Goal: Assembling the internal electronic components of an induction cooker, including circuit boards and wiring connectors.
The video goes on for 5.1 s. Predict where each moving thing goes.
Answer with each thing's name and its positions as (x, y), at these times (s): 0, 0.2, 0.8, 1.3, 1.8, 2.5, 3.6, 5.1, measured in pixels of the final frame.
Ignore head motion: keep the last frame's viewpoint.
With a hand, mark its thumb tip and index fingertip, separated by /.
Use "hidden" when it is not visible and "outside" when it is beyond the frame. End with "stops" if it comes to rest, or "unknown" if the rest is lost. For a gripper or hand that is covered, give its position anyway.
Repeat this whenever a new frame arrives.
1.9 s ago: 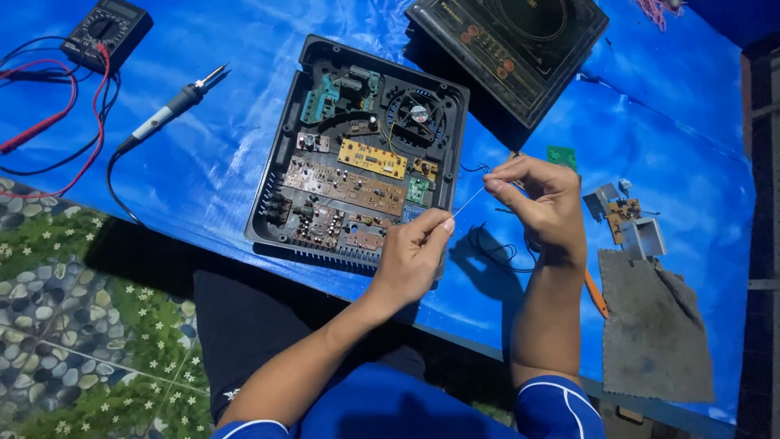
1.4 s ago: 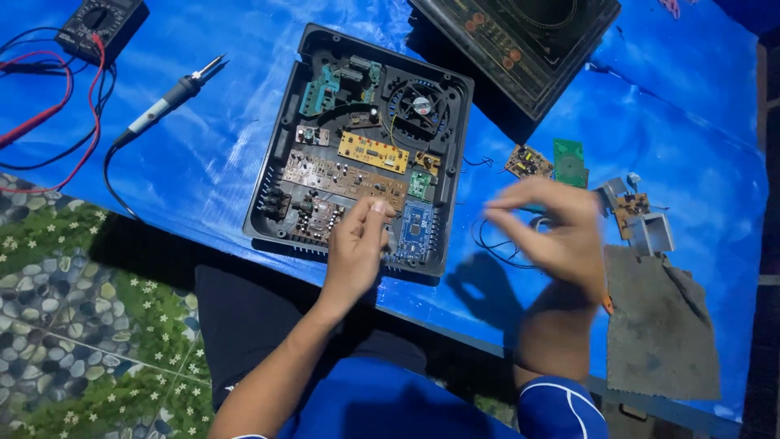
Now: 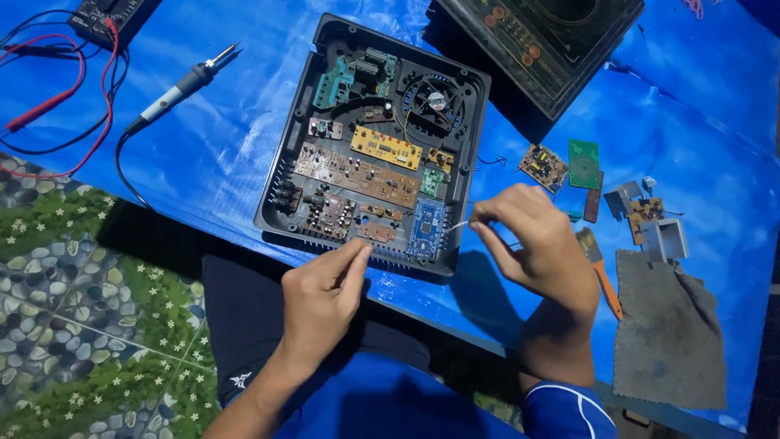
thin white wire: (459, 226) (410, 259) (402, 260) (410, 275) (406, 282) (400, 284) (393, 290) (383, 286)
left hand: (374, 254)/(376, 243) (391, 268)/(389, 244) (382, 281)/(388, 277) (393, 294)/(401, 291) (386, 296)/(393, 293) (376, 295)/(382, 290) (373, 293)/(382, 290) (368, 299)/(375, 287)
right hand: (468, 226)/(459, 217) (430, 250)/(424, 244) (427, 258)/(424, 251) (427, 267)/(428, 262) (448, 226)/(445, 212) (455, 168)/(457, 158) (389, 289)/(382, 281) (401, 282)/(397, 278)

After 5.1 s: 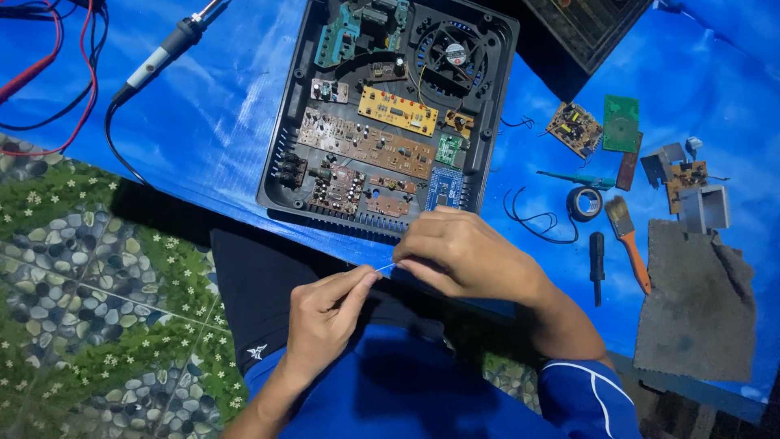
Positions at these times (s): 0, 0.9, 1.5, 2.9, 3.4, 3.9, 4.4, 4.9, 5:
thin white wire: (386, 267) (398, 269) (383, 270) (370, 288) (363, 279) (356, 271) (358, 270) (361, 269) (364, 265)
left hand: (370, 280)/(378, 267) (365, 277)/(372, 266) (352, 280)/(360, 269) (342, 273)/(352, 263) (341, 275)/(348, 270) (355, 281)/(353, 255) (345, 277)/(347, 265) (340, 275)/(341, 266) (338, 275)/(339, 266)
right hand: (406, 264)/(402, 259) (413, 90)/(410, 66) (407, 58)/(409, 49) (353, 267)/(344, 255) (381, 255)/(378, 251) (370, 267)/(367, 260) (373, 268)/(371, 262) (378, 265)/(377, 260) (379, 264)/(379, 259)

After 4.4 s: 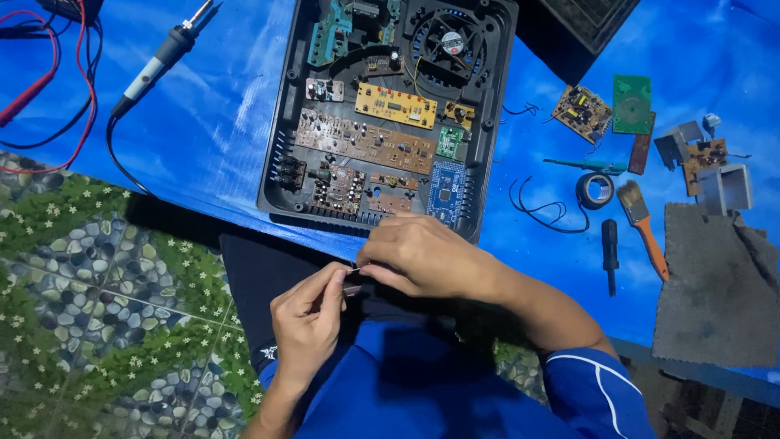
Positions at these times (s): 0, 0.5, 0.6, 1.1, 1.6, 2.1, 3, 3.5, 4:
thin white wire: (355, 271) (356, 270) (360, 267) (362, 273) (366, 262) (366, 274) (428, 188) (465, 138) (470, 133)
left hand: (342, 278)/(344, 266) (337, 276)/(338, 267) (335, 276)/(336, 267) (360, 285)/(360, 271) (349, 282)/(350, 266) (363, 290)/(359, 268) (343, 277)/(343, 260) (320, 212)/(316, 193) (347, 162)/(354, 140)
right hand: (369, 268)/(367, 262) (373, 265)/(373, 260) (375, 264)/(375, 260) (374, 271)/(371, 264) (383, 258)/(382, 252) (378, 267)/(373, 260) (413, 214)/(415, 208) (480, 137)/(475, 137) (487, 129)/(481, 133)

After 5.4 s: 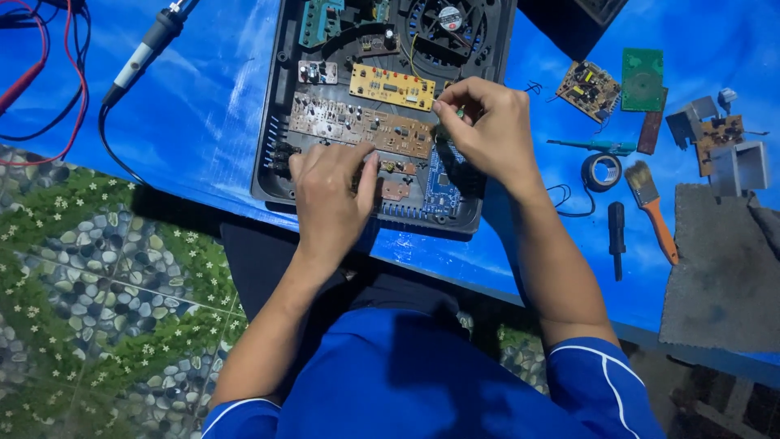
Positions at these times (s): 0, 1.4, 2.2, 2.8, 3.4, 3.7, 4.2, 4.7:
thin white wire: (462, 112) (439, 102) hidden hidden (451, 92) (447, 90) (435, 106) (432, 109)
left hand: (372, 156)/(370, 144) (412, 135)/(391, 110) (416, 133)/(381, 113) (415, 132)/(382, 101) (354, 148)/(348, 125) (294, 161)/(285, 141) (285, 165)/(277, 147) (287, 173)/(282, 150)
right hand: (442, 107)/(442, 103) (448, 105)/(448, 100) (448, 104)/(450, 98) (449, 103)/(449, 98) (458, 96)/(457, 93) (457, 93)/(456, 92) (449, 107)/(446, 105) (447, 112)/(446, 110)

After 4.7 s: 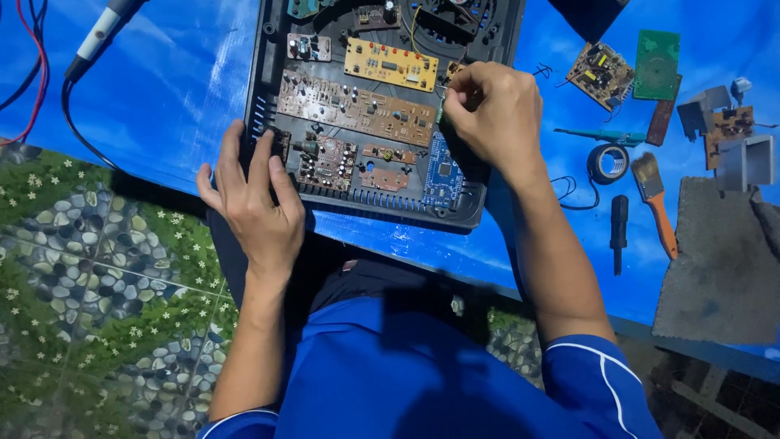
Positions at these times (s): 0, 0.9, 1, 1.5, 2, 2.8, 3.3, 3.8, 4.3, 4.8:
thin white wire: (441, 89) (438, 92) (438, 93) (438, 96) (438, 97) hidden hidden hidden (433, 75) hidden
left hand: (278, 160)/(272, 133) (277, 164)/(240, 125) (279, 164)/(243, 123) (280, 164)/(248, 124) (281, 166)/(247, 125) (282, 167)/(249, 127) (284, 168)/(250, 128) (283, 167)/(251, 126) (305, 162)/(268, 116) (349, 132)/(323, 82)
right hand: (459, 93)/(458, 91) (456, 95)/(456, 94) (457, 95)/(456, 94) (456, 101)/(456, 101) (456, 102)/(456, 101) (459, 99)/(459, 97) (457, 99)/(457, 96) (446, 92)/(446, 89) (444, 80)/(447, 75) (443, 78)/(446, 71)

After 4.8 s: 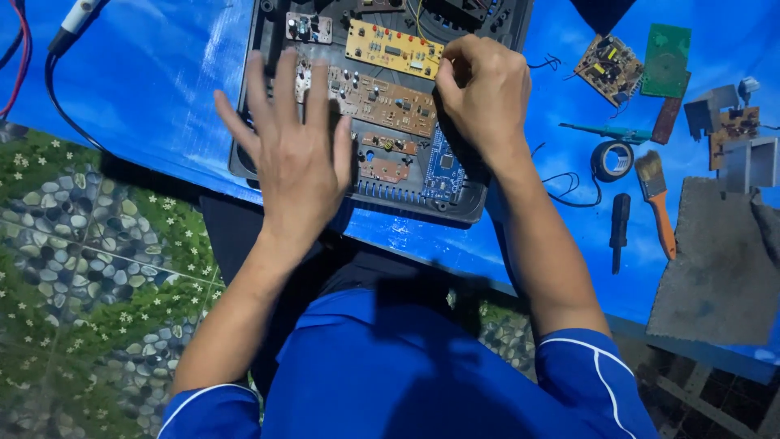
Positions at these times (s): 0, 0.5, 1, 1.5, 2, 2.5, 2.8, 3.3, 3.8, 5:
thin white wire: hidden hidden hidden hidden hidden (456, 73) (445, 86) (432, 108) (422, 148) hidden
left hand: (350, 116)/(323, 61) (398, 103)/(369, 50) (416, 106)/(385, 55) (419, 108)/(386, 57) (423, 109)/(385, 60) (411, 89)/(391, 44) (406, 91)/(408, 71) (393, 111)/(402, 92) (375, 157)/(382, 139) (358, 64)/(335, 29)
right hand: (448, 62)/(452, 55) (447, 63)/(449, 57) (442, 62)/(445, 52) (440, 63)/(441, 55) (442, 62)/(445, 55) (442, 64)/(443, 57) (430, 80)/(427, 72) (418, 105)/(416, 100) (414, 152)/(411, 143) (433, 41)/(433, 37)

